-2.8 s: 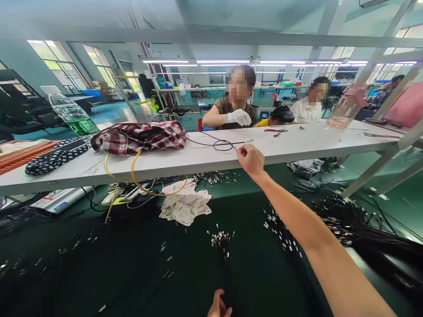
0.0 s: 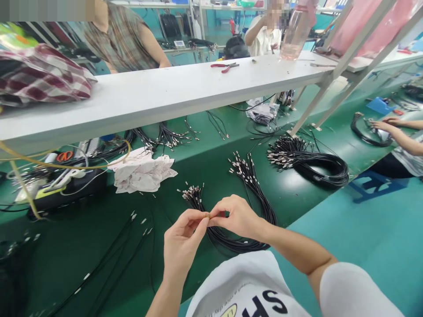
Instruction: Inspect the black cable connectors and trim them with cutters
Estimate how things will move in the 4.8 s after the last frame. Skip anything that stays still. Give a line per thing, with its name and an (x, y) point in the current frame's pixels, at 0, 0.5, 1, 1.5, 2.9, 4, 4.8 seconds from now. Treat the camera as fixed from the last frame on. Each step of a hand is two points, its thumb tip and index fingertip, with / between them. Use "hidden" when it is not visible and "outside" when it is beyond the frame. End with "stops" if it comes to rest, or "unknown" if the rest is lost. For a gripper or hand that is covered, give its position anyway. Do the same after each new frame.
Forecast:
black cable with gold connector: (202, 220) (202, 222) (203, 228) (195, 236) (231, 174) stops
small bunch of black cables with silver connectors: hidden hidden hidden hidden (279, 102) (279, 102) (283, 119)
left hand: (208, 219)/(207, 217) (207, 221)/(206, 223) (208, 226)/(208, 228) (201, 231)/(202, 234) (233, 173)/(230, 175) stops
right hand: (206, 223)/(210, 223) (203, 226)/(211, 225) (206, 233)/(210, 231) (200, 244)/(203, 240) (280, 128)/(280, 126) (266, 135)/(262, 133) (278, 133)/(274, 135)

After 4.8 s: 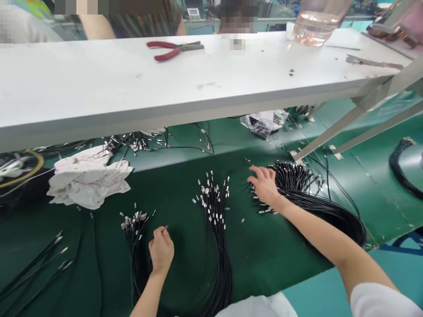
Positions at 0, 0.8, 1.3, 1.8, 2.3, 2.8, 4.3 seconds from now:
black cable with gold connector: (165, 231) outside outside (151, 306) (158, 291) (153, 286) (158, 268)
small bunch of black cables with silver connectors: (259, 174) hidden outside (150, 285) (154, 262) (164, 247) (197, 167)
left hand: (168, 232)/(167, 229) outside outside (167, 279)/(161, 293) (173, 267)/(169, 281) (169, 260)/(173, 247) (160, 246)/(167, 242)
right hand: (255, 184)/(249, 184) outside outside/(156, 311) (193, 232)/(189, 243) (188, 223)/(188, 236) (199, 213)/(198, 226) (195, 162)/(199, 164)

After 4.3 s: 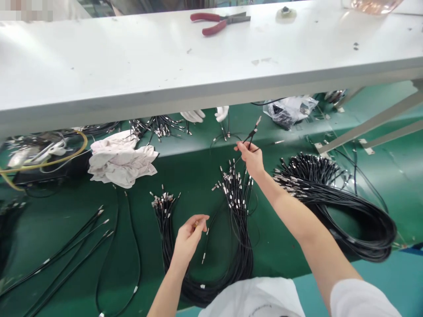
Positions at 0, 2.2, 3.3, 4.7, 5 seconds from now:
black cable with gold connector: (206, 240) outside outside outside outside
small bunch of black cables with silver connectors: (245, 148) hidden (250, 307) outside outside
left hand: (206, 220)/(209, 219) outside outside outside outside

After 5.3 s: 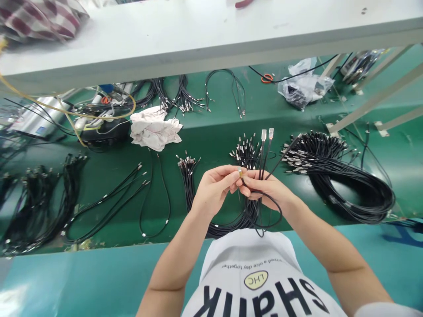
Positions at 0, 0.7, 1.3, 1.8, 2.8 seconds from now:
black cable with gold connector: (246, 185) (235, 171) (226, 175) (229, 182) (205, 181)
small bunch of black cables with silver connectors: (261, 179) (263, 173) (258, 181) (262, 184) (288, 180)
left hand: (240, 173)/(244, 171) (225, 159)/(226, 158) (230, 167)/(230, 169) (231, 175)/(231, 181) (207, 178)/(212, 175)
right hand: (243, 178)/(237, 187) (235, 173)/(236, 180) (226, 180)/(227, 188) (225, 191)/(228, 190) (266, 174)/(255, 172)

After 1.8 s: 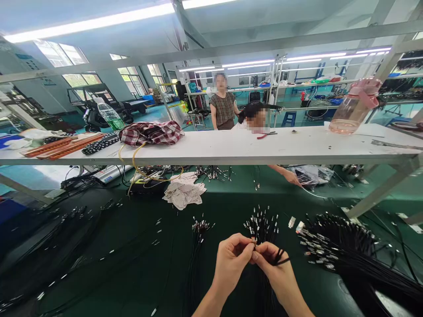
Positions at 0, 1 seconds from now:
black cable with gold connector: (254, 250) (239, 245)
small bunch of black cables with silver connectors: (278, 257) (298, 259)
left hand: (257, 244)/(256, 249) (240, 243)/(243, 242)
right hand: (251, 256)/(253, 258) (280, 249)/(272, 246)

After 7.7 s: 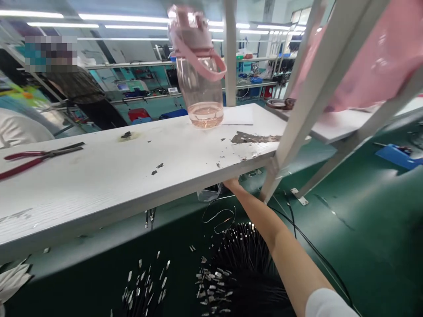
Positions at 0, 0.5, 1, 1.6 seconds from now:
right hand: (220, 180)/(222, 174) (249, 247)/(244, 233) outside unknown

